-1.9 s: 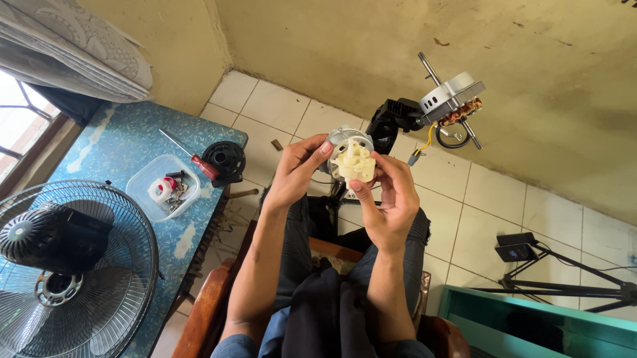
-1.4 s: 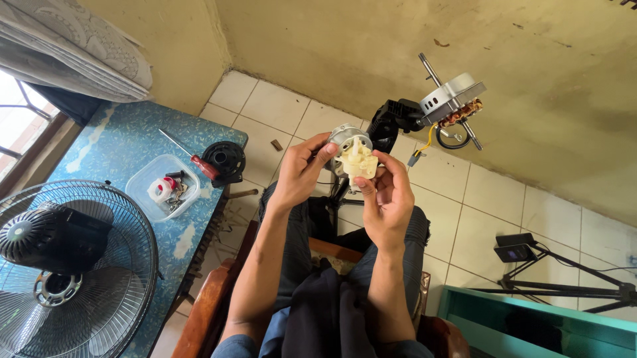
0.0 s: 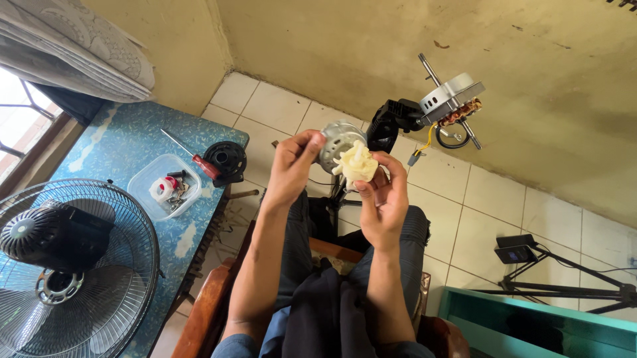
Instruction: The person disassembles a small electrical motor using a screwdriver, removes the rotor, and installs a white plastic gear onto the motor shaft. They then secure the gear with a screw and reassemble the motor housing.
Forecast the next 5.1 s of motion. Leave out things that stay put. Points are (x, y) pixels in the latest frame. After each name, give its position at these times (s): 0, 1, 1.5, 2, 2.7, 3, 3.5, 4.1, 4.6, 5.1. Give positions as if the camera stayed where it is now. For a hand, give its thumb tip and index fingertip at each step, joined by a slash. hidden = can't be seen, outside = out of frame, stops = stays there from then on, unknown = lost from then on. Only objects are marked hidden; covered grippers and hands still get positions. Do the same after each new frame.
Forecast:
silver metal motor end cover: (340, 145) (344, 149) (344, 149) (345, 147) (341, 148) (340, 153) (335, 157) (333, 158) (343, 139) (350, 131)
cream plastic gearbox: (357, 164) (354, 162) (354, 163) (353, 164) (358, 162) (358, 160) (355, 164) (344, 168) (354, 156) (358, 153)
left hand: (321, 137)/(330, 145) (325, 141)/(334, 148) (324, 140)/(333, 149) (323, 140)/(333, 149) (330, 157)/(335, 151) (330, 150)/(338, 148) (325, 141)/(336, 143) (326, 140)/(334, 147) (322, 149)/(335, 137) (330, 145)/(338, 127)

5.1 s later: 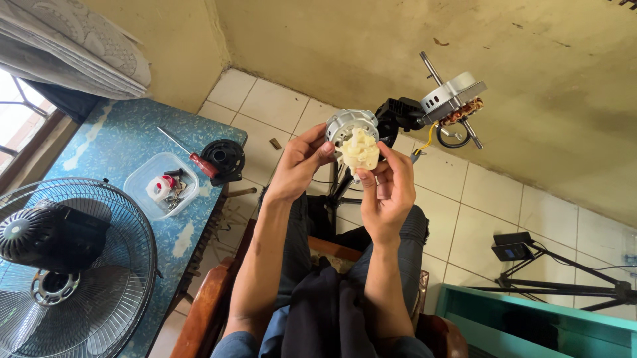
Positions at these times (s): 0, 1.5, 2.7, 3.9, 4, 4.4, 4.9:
cream plastic gearbox: (359, 151) (356, 148) (371, 147) (387, 156) stops
left hand: (331, 143)/(339, 125) (330, 147)/(340, 127) (344, 158)/(342, 140) (340, 163)/(336, 144) (339, 163)/(335, 144) (333, 158)/(331, 135) (329, 155)/(329, 131)
right hand: (360, 168)/(380, 145) (358, 167)/(378, 142) (365, 162)/(391, 138) (405, 169)/(391, 135) (402, 172)/(392, 134) (392, 174)/(409, 137) (378, 179)/(407, 143)

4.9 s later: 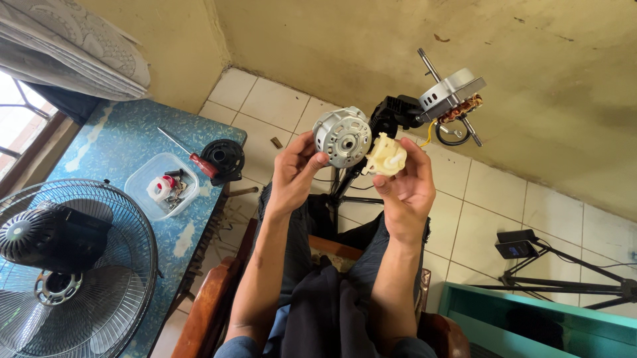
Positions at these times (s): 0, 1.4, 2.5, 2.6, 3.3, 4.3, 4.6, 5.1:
silver metal motor end cover: (342, 137) (342, 147) (342, 146) (342, 146) (345, 142) (344, 143) (344, 150) (351, 149)
cream plastic gearbox: (386, 156) (386, 159) (364, 163) (364, 164) (365, 159) (353, 165) (337, 172) (354, 169)
left hand: (325, 154)/(325, 130) (330, 160)/(329, 135) (340, 170)/(337, 142) (341, 171)/(337, 142) (341, 166)/(339, 139) (348, 183)/(340, 137) (324, 181)/(337, 137) (343, 181)/(349, 138)
right hand: (375, 177)/(403, 140) (383, 177)/(399, 138) (353, 185)/(381, 147) (353, 185)/(381, 148) (354, 179)/(381, 144) (349, 184)/(370, 160) (373, 186)/(396, 144) (366, 187)/(377, 142)

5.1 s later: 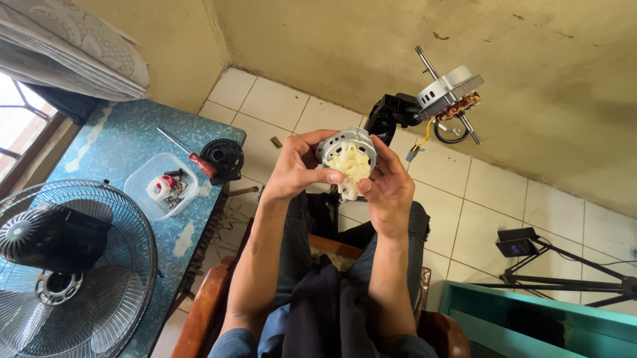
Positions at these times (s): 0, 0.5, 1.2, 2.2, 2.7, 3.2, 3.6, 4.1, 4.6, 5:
silver metal motor end cover: (347, 147) (380, 126) (451, 128) (456, 127) (456, 129) (454, 129) (457, 127) stops
cream plastic gearbox: (350, 167) (389, 150) (458, 156) (466, 155) (462, 157) (468, 156) (466, 153) (463, 150) stops
left hand: (339, 179)/(345, 137) (377, 169)/(379, 116) (445, 157)/(461, 118) (448, 150)/(466, 116) (445, 132)/(461, 115) (451, 138)/(466, 116) (450, 142)/(465, 116) (448, 141)/(461, 111) stops
right hand: (362, 184)/(373, 139) (399, 171)/(429, 136) (430, 165)/(486, 143) (455, 175)/(491, 146) (451, 176)/(487, 151) (460, 173)/(489, 147) (439, 183)/(498, 151) (435, 181)/(446, 175) (432, 179)/(441, 175) (434, 179)/(436, 173)

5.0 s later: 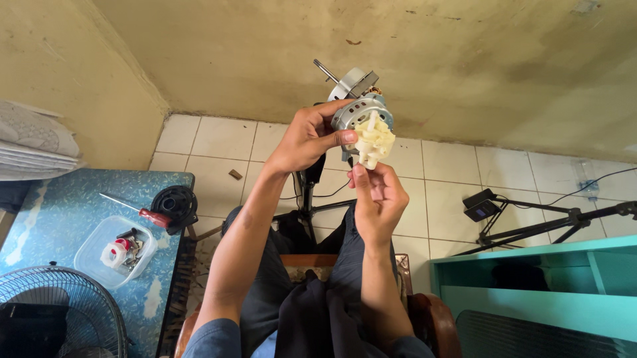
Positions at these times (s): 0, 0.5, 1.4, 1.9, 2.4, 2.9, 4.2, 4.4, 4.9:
silver metal motor end cover: (360, 115) (359, 115) (355, 117) (355, 112) (356, 113) (352, 119) (404, 131) (424, 132) (417, 132)
cream plastic gearbox: (373, 140) (370, 138) (363, 139) (358, 133) (359, 135) (360, 142) (414, 155) (438, 152) (432, 151)
left hand: (354, 137)/(361, 106) (350, 132)/(359, 106) (352, 155)/(353, 109) (362, 153)/(357, 111) (360, 157)/(357, 109) (364, 164)/(351, 112) (382, 141)/(387, 113) (343, 136)/(346, 130) (355, 135)/(366, 127)
right hand: (358, 170)/(360, 164) (361, 173)/(353, 170) (358, 165)/(357, 165) (358, 164)/(349, 167) (358, 167)/(345, 170) (347, 170)/(379, 135) (386, 155)/(426, 119) (411, 150)/(452, 119) (407, 151)/(442, 118)

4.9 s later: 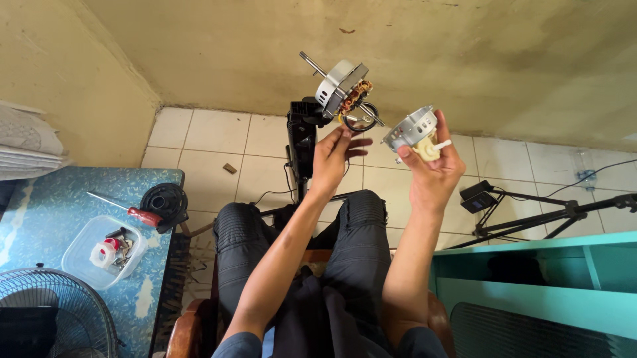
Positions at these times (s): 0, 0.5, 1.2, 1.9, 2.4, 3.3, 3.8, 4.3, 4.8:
silver metal motor end cover: (411, 129) (405, 127) (389, 119) (392, 110) (387, 125) (385, 128) (381, 123) (398, 125) (376, 122)
cream plastic gearbox: (427, 149) (422, 146) (403, 137) (407, 129) (403, 140) (401, 143) (397, 138) (416, 142) (393, 137)
left hand: (348, 131)/(360, 123) (348, 134)/(358, 126) (336, 141)/(339, 126) (350, 138)/(344, 141) (348, 140)/(346, 135) (336, 133)/(326, 120) (337, 139)/(331, 122) (328, 124)/(321, 109) (336, 115)/(321, 96)
right hand: (401, 149)/(437, 114) (396, 147)/(430, 111) (376, 135)/(414, 104) (384, 122)/(415, 96) (382, 141)/(407, 110) (387, 142)/(402, 112) (376, 138)/(403, 108) (395, 139)/(421, 112) (369, 139)/(399, 106)

